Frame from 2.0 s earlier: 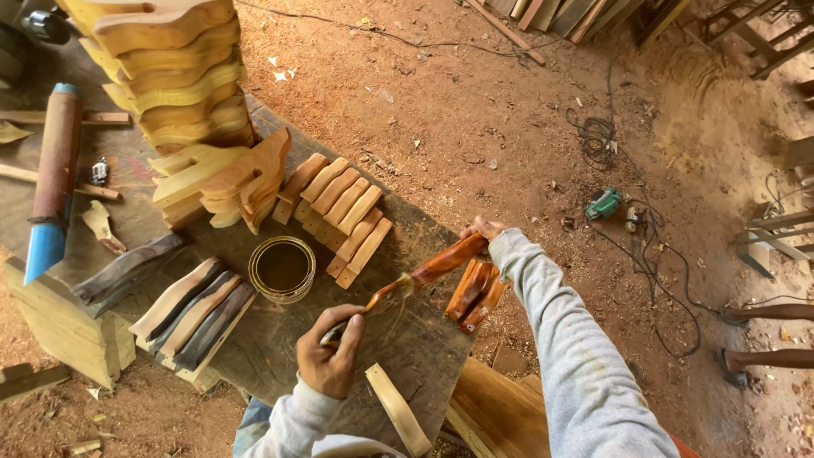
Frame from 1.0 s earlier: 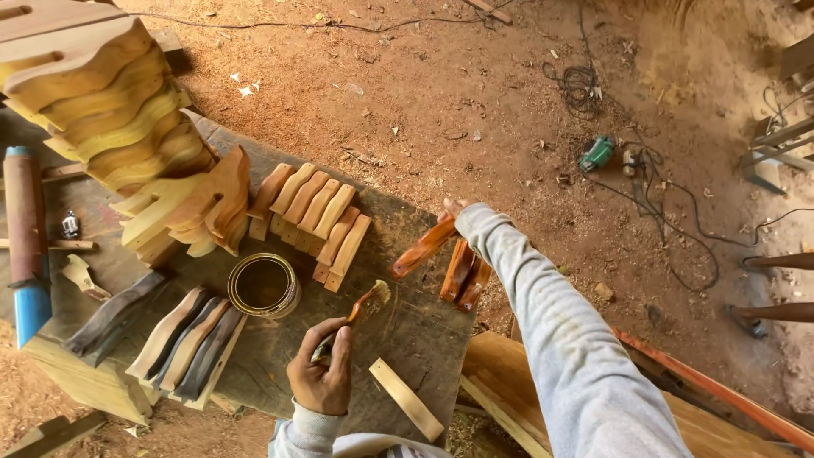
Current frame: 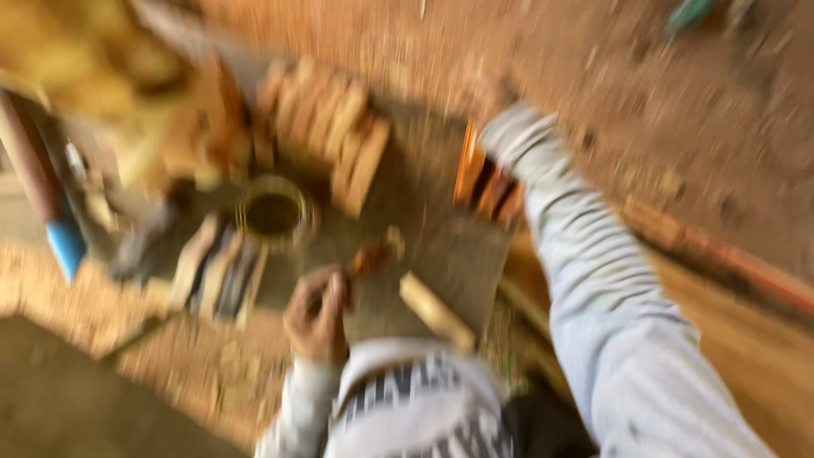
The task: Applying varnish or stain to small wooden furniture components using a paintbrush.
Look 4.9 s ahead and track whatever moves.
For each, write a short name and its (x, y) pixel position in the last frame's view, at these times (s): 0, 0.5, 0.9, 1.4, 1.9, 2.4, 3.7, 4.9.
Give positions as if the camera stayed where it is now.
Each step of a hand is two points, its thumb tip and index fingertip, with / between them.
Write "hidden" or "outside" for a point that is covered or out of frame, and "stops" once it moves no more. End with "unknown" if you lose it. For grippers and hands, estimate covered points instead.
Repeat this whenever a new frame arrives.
small paintbrush with varnish-stained handle: (359, 267) (379, 297) (405, 313) (438, 389) (451, 376) (469, 377) (451, 358) (472, 448)
pale yellow slotted wooden bracket: (436, 312) (436, 312) (455, 314) (476, 352) (481, 366) (492, 373) outside (508, 403)
left hand: (338, 286)/(340, 275) (352, 301)/(357, 298) (378, 321)/(383, 309) (423, 392)/(429, 378) (456, 367)/(458, 366) (469, 368)/(469, 363) (445, 346)/(444, 334) (473, 447)/(478, 449)
right hand: (485, 66)/(478, 90) (473, 325)/(480, 306) (450, 346)/(482, 316) (468, 397)/(464, 361) (471, 408)/(481, 362) (486, 416)/(495, 367) outside/(524, 415) (538, 423)/(485, 390)

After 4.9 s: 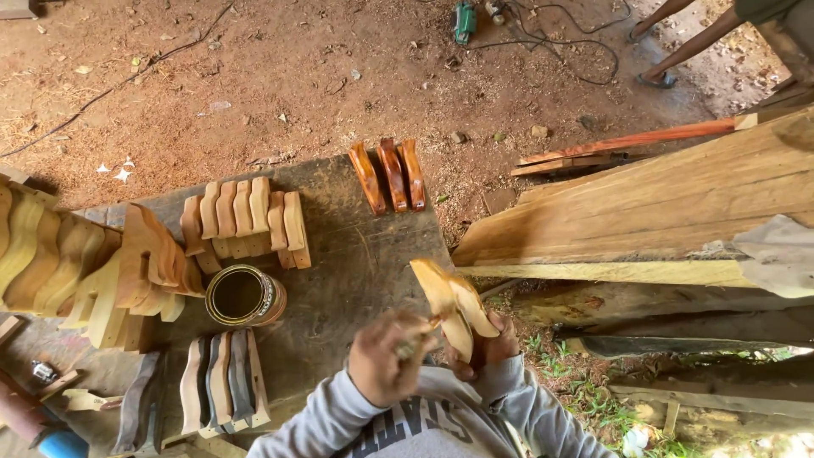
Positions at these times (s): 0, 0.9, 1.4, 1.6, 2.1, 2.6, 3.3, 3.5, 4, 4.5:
small paintbrush with varnish-stained handle: (424, 332) (259, 286) (237, 280) (224, 288) (177, 329) (282, 311) (277, 308) (339, 330) (303, 308) (327, 280)
pale yellow slotted wooden bracket: (453, 305) (429, 300) (428, 302) (425, 299) (405, 280) (378, 300) (387, 294) (387, 288) (381, 282) (387, 288)
left hand: (427, 334)/(425, 327) (265, 280)/(257, 275) (224, 271)/(224, 285) (209, 283)/(205, 293) (177, 317)/(169, 328) (258, 307)/(254, 308) (277, 304)/(270, 306) (343, 330)/(336, 329) (294, 306)/(291, 304) (324, 272)/(316, 273)
right hand: (494, 314)/(446, 318) (452, 344)/(446, 308) (449, 337)/(453, 291) (455, 330)/(459, 283) (433, 307)/(435, 253) (400, 331)/(410, 261) (411, 322)/(429, 256) (415, 314)/(427, 252) (403, 311)/(424, 247) (391, 319)/(405, 249)

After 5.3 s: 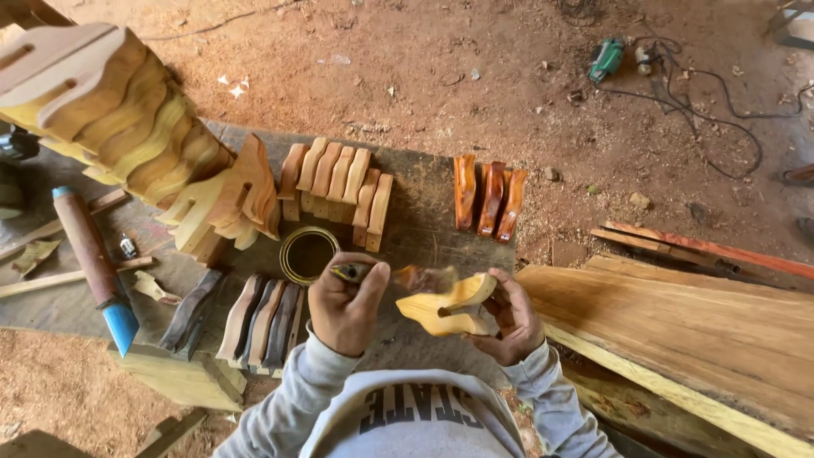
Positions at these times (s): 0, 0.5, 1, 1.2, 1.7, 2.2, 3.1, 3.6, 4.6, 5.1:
small paintbrush with varnish-stained handle: (397, 276) (401, 280) (403, 294) (399, 294) (423, 308) (407, 284) (425, 313) (416, 326) (400, 290) (378, 295)
pale yellow slotted wooden bracket: (449, 309) (452, 300) (465, 295) (461, 289) (448, 284) (444, 290) (442, 282) (449, 284) (485, 287) (489, 286)
left hand: (390, 267)/(388, 268) (395, 277)/(393, 273) (395, 289)/(394, 290) (393, 289)/(390, 288) (417, 306)/(413, 302) (410, 294)/(405, 283) (425, 317)/(424, 310) (418, 331)/(417, 320) (382, 286)/(382, 288) (369, 293)/(367, 294)
right hand: (458, 345)/(492, 270) (466, 340)/(500, 267) (471, 317)/(507, 258) (472, 316)/(513, 262) (491, 289)/(471, 290) (478, 310)/(458, 303) (469, 313)/(441, 304) (480, 313)/(446, 298) (468, 343)/(459, 326) (469, 338)/(466, 314)

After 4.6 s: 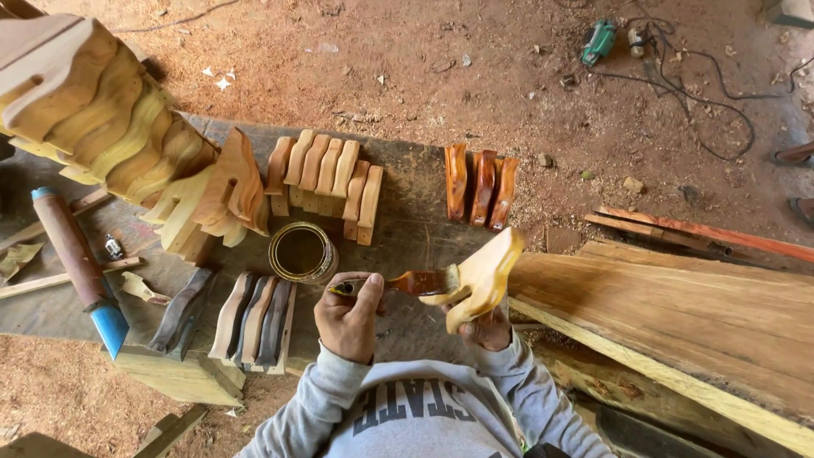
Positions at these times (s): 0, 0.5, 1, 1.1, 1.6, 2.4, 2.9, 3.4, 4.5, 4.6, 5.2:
small paintbrush with varnish-stained handle: (394, 284) (372, 289) (282, 261) (299, 253) (268, 239) (289, 261) (293, 306) (318, 312) (357, 309) (364, 310) (432, 287)
pale yellow slotted wooden bracket: (481, 277) (484, 276) (460, 276) (449, 279) (367, 289) (354, 292) (395, 262) (432, 259) (418, 264) (431, 270) (431, 278)
left hand: (376, 280)/(375, 282) (362, 287)/(360, 288) (291, 257)/(280, 257) (307, 250)/(297, 248) (279, 236)/(263, 242) (301, 274)/(296, 278) (273, 313)/(271, 307) (298, 309)/(295, 311) (359, 328)/(349, 309) (364, 327)/(356, 309) (432, 291)/(429, 282)
right hand: (464, 334)/(455, 316) (466, 329)/(462, 305) (463, 334)/(457, 308) (454, 335)/(451, 311) (393, 329)/(384, 316) (370, 321)/(369, 307) (407, 312)/(391, 278) (424, 316)/(422, 281) (424, 298)/(418, 283) (433, 292)/(425, 283) (444, 306)/(438, 299)

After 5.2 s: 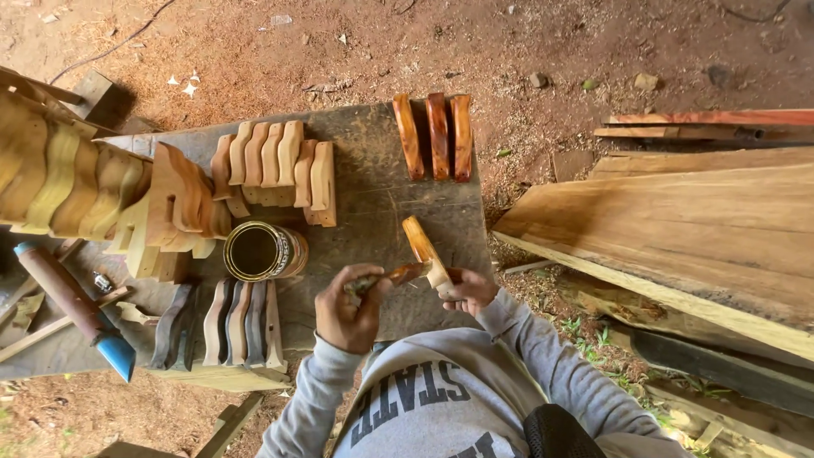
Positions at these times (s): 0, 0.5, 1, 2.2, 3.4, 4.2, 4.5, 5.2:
small paintbrush with varnish-stained handle: (388, 277) (407, 245) (418, 260) (415, 265) (415, 295) (405, 297) (402, 286) (377, 263)
pale yellow slotted wooden bracket: (426, 254) (432, 257) (433, 257) (442, 260) (424, 255) (420, 246) (423, 243) (427, 254)
left hand: (389, 281)/(383, 273) (401, 238)/(399, 236) (415, 250)/(412, 246) (408, 249)/(405, 247) (416, 323)/(422, 318) (399, 326)/(406, 321) (398, 303)/(391, 293) (375, 266)/(369, 260)
right hand: (442, 281)/(441, 273) (446, 291)/(453, 278) (452, 288)/(458, 282) (463, 271)/(468, 264) (421, 260)/(432, 256) (421, 243)/(431, 239) (429, 235)/(442, 233) (428, 246)/(439, 234)

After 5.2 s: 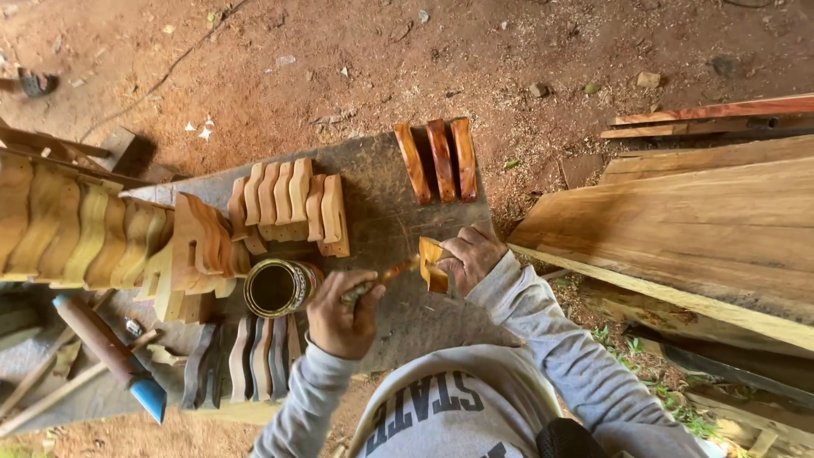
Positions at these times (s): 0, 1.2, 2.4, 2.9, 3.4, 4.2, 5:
small paintbrush with varnish-stained handle: (383, 277) (401, 293) (416, 286) (427, 283) (405, 278) (412, 308) (429, 303)
pale yellow slotted wooden bracket: (434, 263) (469, 271) (465, 276) (468, 278) (471, 278) (461, 267) (453, 260)
left hand: (381, 281)/(374, 276) (391, 305)/(386, 295) (410, 287)/(409, 286) (420, 278)/(417, 276) (401, 275)/(399, 273) (407, 328)/(419, 323) (429, 330)/(429, 317)
right hand: (434, 256)/(445, 243) (496, 284)/(497, 290) (492, 292)/(495, 302) (495, 298)/(498, 305) (502, 292)/(501, 303) (480, 296)/(481, 296) (467, 293)/(464, 294)

